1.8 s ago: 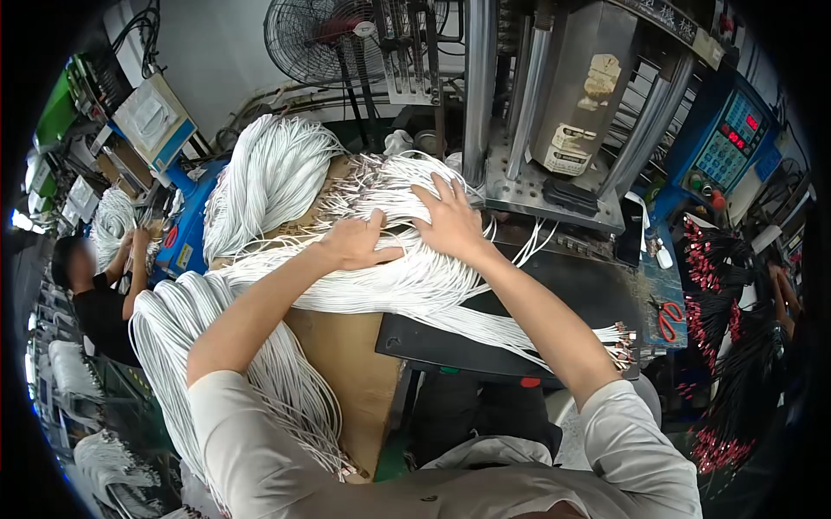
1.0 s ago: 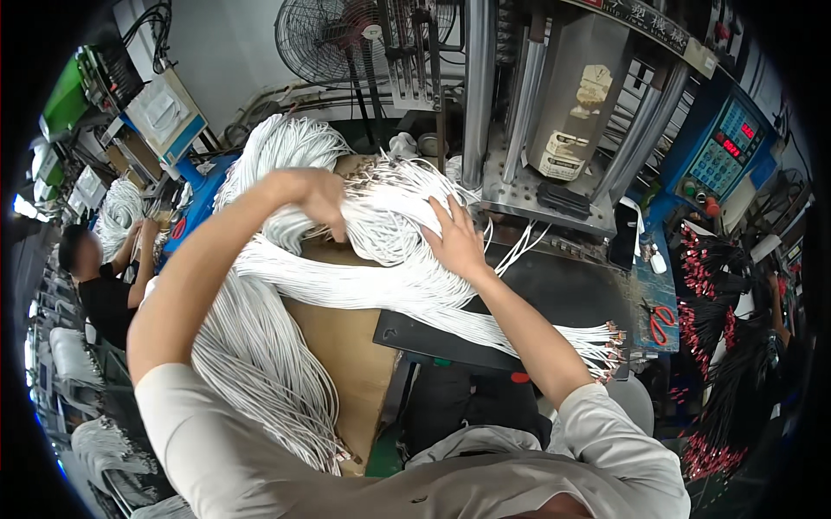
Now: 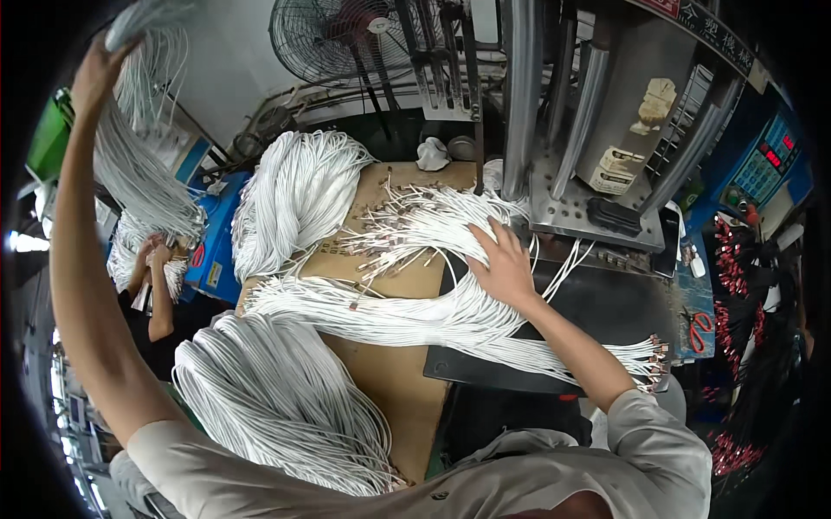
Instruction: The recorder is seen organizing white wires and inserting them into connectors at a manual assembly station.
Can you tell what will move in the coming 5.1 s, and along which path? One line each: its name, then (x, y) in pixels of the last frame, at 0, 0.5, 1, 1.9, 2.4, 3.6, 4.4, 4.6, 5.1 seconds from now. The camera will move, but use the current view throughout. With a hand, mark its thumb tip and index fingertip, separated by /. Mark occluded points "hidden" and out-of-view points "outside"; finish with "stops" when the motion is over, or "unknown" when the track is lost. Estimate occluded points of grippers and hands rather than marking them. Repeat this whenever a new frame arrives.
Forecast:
bundle of white cables: (254, 178) (286, 191) (286, 188) (286, 188) (286, 188) hidden hidden hidden hidden
bundle of white cables: (448, 253) (448, 253) (453, 301) (203, 145) (116, 135) (256, 175) stops
set of four white cables: hidden hidden hidden hidden hidden hidden (590, 296) (580, 297) (625, 307)
right hand: (472, 261)/(475, 226) (470, 262)/(473, 227) (469, 268)/(485, 229) (491, 255)/(503, 229) (492, 259)/(503, 233) (646, 367)/(642, 332) (634, 338)/(625, 327) (608, 331)/(601, 297) (661, 308)/(653, 304)

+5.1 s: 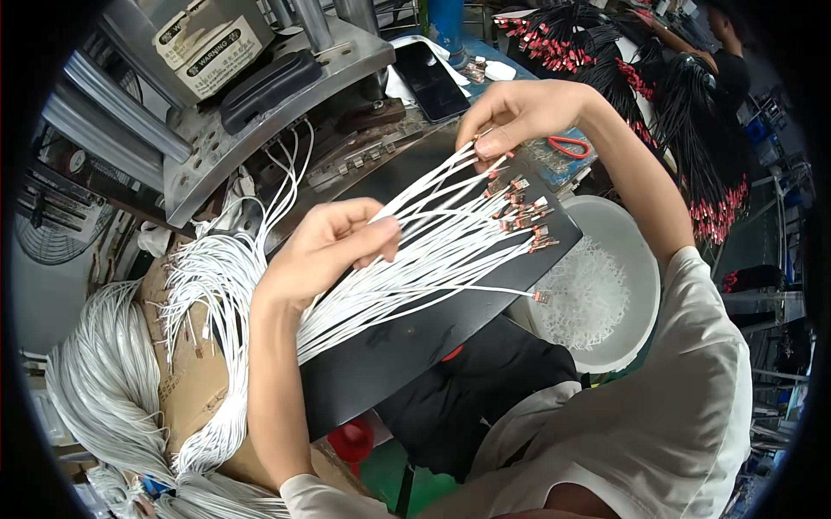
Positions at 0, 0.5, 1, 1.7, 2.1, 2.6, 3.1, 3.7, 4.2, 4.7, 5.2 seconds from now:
set of four white cables: (283, 192) (283, 192) (283, 192) (283, 192) (283, 192) (283, 192) (283, 192) (283, 192) (282, 212) (172, 295) (212, 259)
set of four white cables: (409, 201) (431, 231) (386, 290) (392, 281) (400, 280) (401, 285) (411, 284) (418, 260) (415, 248) stops
metal connector jig bar: (364, 158) (364, 158) (360, 185) (331, 186) (339, 197) (355, 209) (361, 209) (380, 196) (383, 189) stops
metal connector jig bar: hidden hidden hidden hidden (284, 130) (284, 130) (284, 130) hidden hidden (358, 154) (366, 153)
clear plastic sprue: hidden hidden hidden hidden hidden hidden hidden hidden hidden (369, 149) (541, 122)
left hand: (391, 217)/(391, 246) (444, 166)/(456, 174) (372, 221)/(382, 220) (376, 222)/(368, 230) (400, 231)/(390, 232) (381, 225)/(380, 230) (385, 234)/(388, 230) (355, 228)/(349, 237) (320, 161)/(313, 158) (152, 306)/(153, 312) (202, 248)/(201, 249)
right hand: (467, 154)/(461, 158) (388, 113)/(376, 153) (410, 192)/(412, 175) (360, 182)/(364, 198) (369, 192)/(366, 199) (391, 225)/(380, 209) (391, 223)/(380, 208) (405, 196)/(389, 182) (322, 95)/(320, 90) (419, 126)/(419, 116) (544, 142)/(512, 127)

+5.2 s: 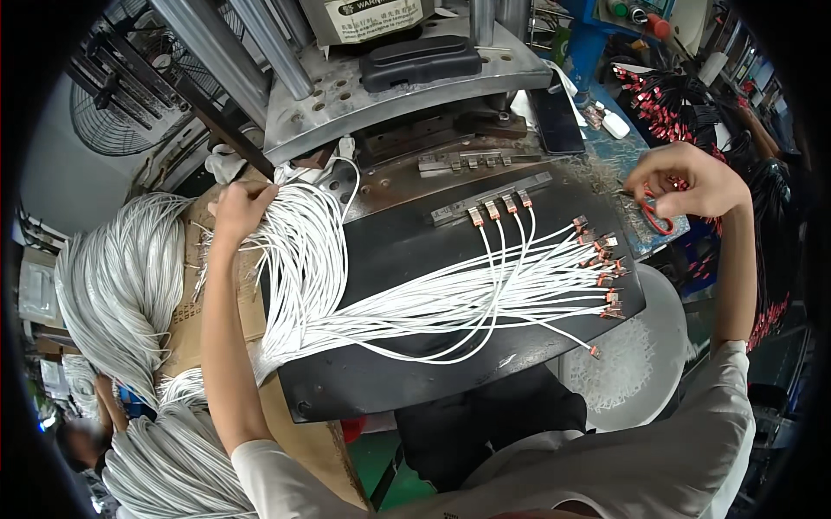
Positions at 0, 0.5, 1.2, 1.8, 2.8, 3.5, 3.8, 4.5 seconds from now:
curved bundle of white cables: (301, 234) (301, 234) (301, 234) (301, 234) (301, 234) (301, 234) (290, 229) (269, 247)
set of four white cables: (506, 266) (497, 277) (427, 165) (406, 187) (352, 189) stops
metal connector jig bar: (491, 200) (481, 204) (429, 106) hidden hidden hidden hidden hidden
left hand: (273, 191)/(270, 191) (196, 232)/(190, 237) (470, 152)/(460, 154) (438, 139)/(420, 140) (392, 417)/(382, 402) (326, 268)/(245, 273) (328, 256)/(277, 251) (201, 210)/(228, 205)
right hand: (654, 216)/(629, 190) (543, 193)/(535, 178) (457, 89)/(447, 85) (433, 87)/(426, 71) (588, 354)/(562, 345) (429, 372)/(389, 329) (280, 228)/(333, 250) (284, 281)/(260, 231)

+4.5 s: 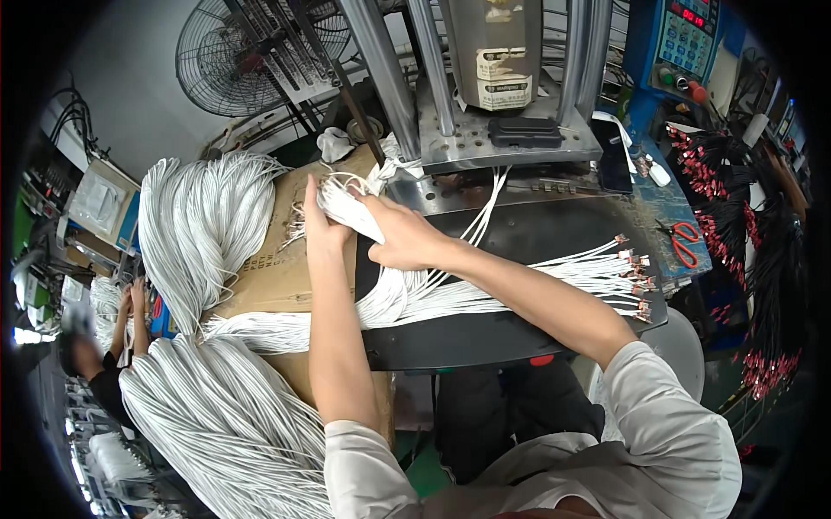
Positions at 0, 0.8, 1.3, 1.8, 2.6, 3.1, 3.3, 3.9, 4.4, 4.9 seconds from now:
curved bundle of white cables: (366, 221) (381, 220) (390, 224) stops
set of four white cables: hidden hidden (507, 254) (505, 236) (576, 249) (521, 310) (523, 307) (525, 306) (534, 311) (542, 310)
metal connector jig bar: (539, 187) (539, 187) (539, 187) (539, 187) (539, 187) (537, 185) (545, 201) (541, 197) (536, 220) (541, 220)
left hand: (311, 174)/(336, 177) (453, 227)/(448, 208) (480, 264)/(479, 253) (460, 239)/(459, 234) (594, 253)/(592, 263) (546, 246)/(548, 244) (555, 245)/(553, 241) (555, 242)/(552, 242) (554, 244)/(552, 247) (551, 234)/(554, 250)
right hand: (380, 247)/(367, 203) (626, 298)/(619, 261) (554, 256)/(550, 245) (560, 263)/(562, 259) (636, 195)/(624, 213) (559, 202)/(565, 182) (560, 216)/(566, 209) (561, 207)/(552, 215) (557, 240)/(552, 231) (558, 239)/(552, 221)

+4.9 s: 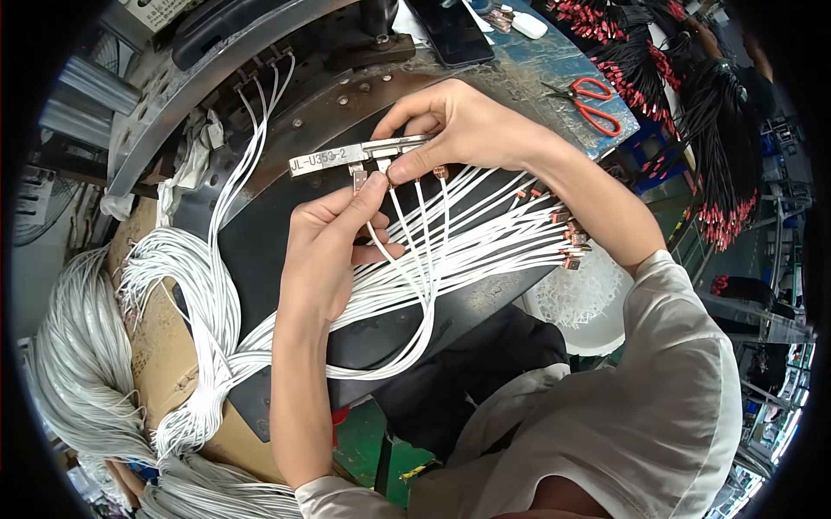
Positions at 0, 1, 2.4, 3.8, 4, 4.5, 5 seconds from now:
set of four white cables: (247, 156) (245, 178) hidden hidden hidden hidden hidden
set of four white cables: (422, 266) (434, 220) (319, 130) (295, 163) stops
metal connector jig bar: (364, 153) (391, 147) (301, 59) (267, 61) hidden hidden hidden
left hand: (375, 179)/(395, 195) (297, 99)/(288, 87) (357, 105)/(348, 126) (353, 394)/(349, 381) (353, 395)/(347, 383) (430, 422)/(434, 403) (380, 269)/(363, 249)
right hand: (393, 177)/(377, 148) (301, 30)/(297, 24) (326, 35)/(311, 27) (546, 271)/(524, 260) (542, 274)/(516, 263) (498, 329)/(459, 336) (504, 162)/(482, 143)

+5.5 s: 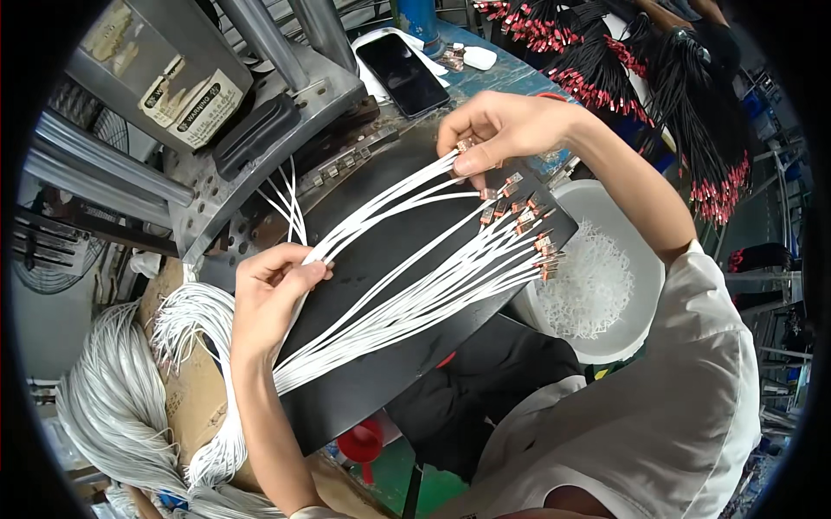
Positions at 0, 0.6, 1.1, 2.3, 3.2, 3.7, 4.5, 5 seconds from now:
set of four white cables: (293, 218) (293, 218) (293, 218) (293, 218) (293, 218) (293, 218) (280, 229) (303, 248)
set of four white cables: (364, 218) (412, 277) (409, 297) (413, 299) (427, 273) (426, 274) (423, 263) (423, 263)
metal connector jig bar: (348, 158) (326, 176) (352, 173) (354, 189) (373, 198) (378, 196) stops
left hand: (318, 266)/(324, 259) (410, 194)/(425, 198) (386, 232)/(389, 221) (376, 225)/(381, 227) (336, 217)/(345, 241) (322, 219)/(326, 242) (309, 185)/(294, 174) (307, 179)/(300, 199)
right hand: (453, 176)/(446, 172) (351, 157)/(356, 176) (378, 177)/(391, 174) (383, 210)/(379, 196) (392, 201)/(373, 183) (418, 187)/(394, 169) (327, 109)/(315, 109) (298, 102)/(291, 97)

